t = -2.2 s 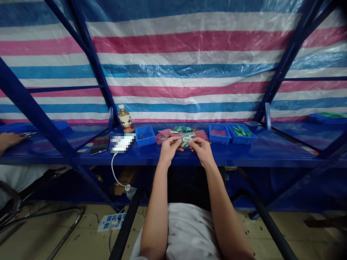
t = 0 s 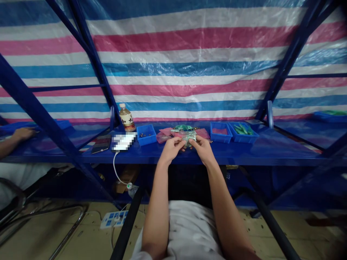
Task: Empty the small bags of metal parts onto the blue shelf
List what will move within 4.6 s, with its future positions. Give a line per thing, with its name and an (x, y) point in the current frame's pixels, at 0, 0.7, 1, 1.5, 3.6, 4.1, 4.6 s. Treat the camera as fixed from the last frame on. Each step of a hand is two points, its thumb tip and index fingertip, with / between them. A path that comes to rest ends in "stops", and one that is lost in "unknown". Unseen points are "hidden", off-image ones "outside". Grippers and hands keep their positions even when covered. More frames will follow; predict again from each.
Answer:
left hand: (188, 141)/(187, 143) (184, 140)/(182, 143) (186, 140)/(184, 143) (182, 137)/(182, 142) unknown
right hand: (190, 139)/(188, 140) (189, 141)/(189, 140) (189, 141)/(190, 140) (185, 144)/(186, 146) (187, 142)/(192, 146) (188, 143)/(187, 144) (185, 144)/(186, 146)

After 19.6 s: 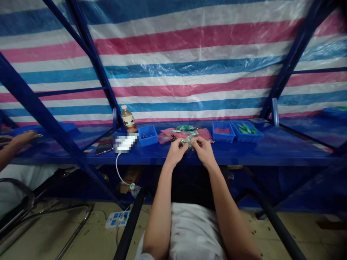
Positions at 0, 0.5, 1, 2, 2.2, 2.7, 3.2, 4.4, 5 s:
right hand: (191, 140)/(191, 143) (190, 139)/(192, 144) (191, 140)/(191, 143) (193, 144)/(193, 147) (192, 145)/(193, 148) (193, 146)/(194, 150) (192, 146)/(194, 149) (196, 146)/(195, 145) (195, 144)/(193, 144)

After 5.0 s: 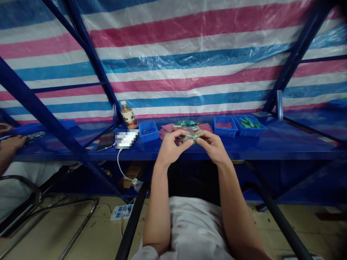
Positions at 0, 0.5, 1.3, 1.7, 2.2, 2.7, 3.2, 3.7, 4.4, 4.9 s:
left hand: (194, 141)/(192, 137) (194, 139)/(193, 136) (194, 135)/(195, 135) (193, 135)/(193, 134) (192, 134)/(190, 133) (194, 136)/(192, 133) (192, 133)/(192, 134) (191, 132)/(190, 136) (193, 139)/(190, 144) (190, 138)/(190, 138)
right hand: (196, 139)/(195, 139) (194, 137)/(194, 135) (196, 137)/(199, 139) (195, 139)/(194, 138) (196, 136)/(196, 134) (196, 135)/(196, 136) (196, 135)/(197, 137) (195, 137)/(198, 140) (193, 146)/(195, 148) (195, 138)/(194, 142)

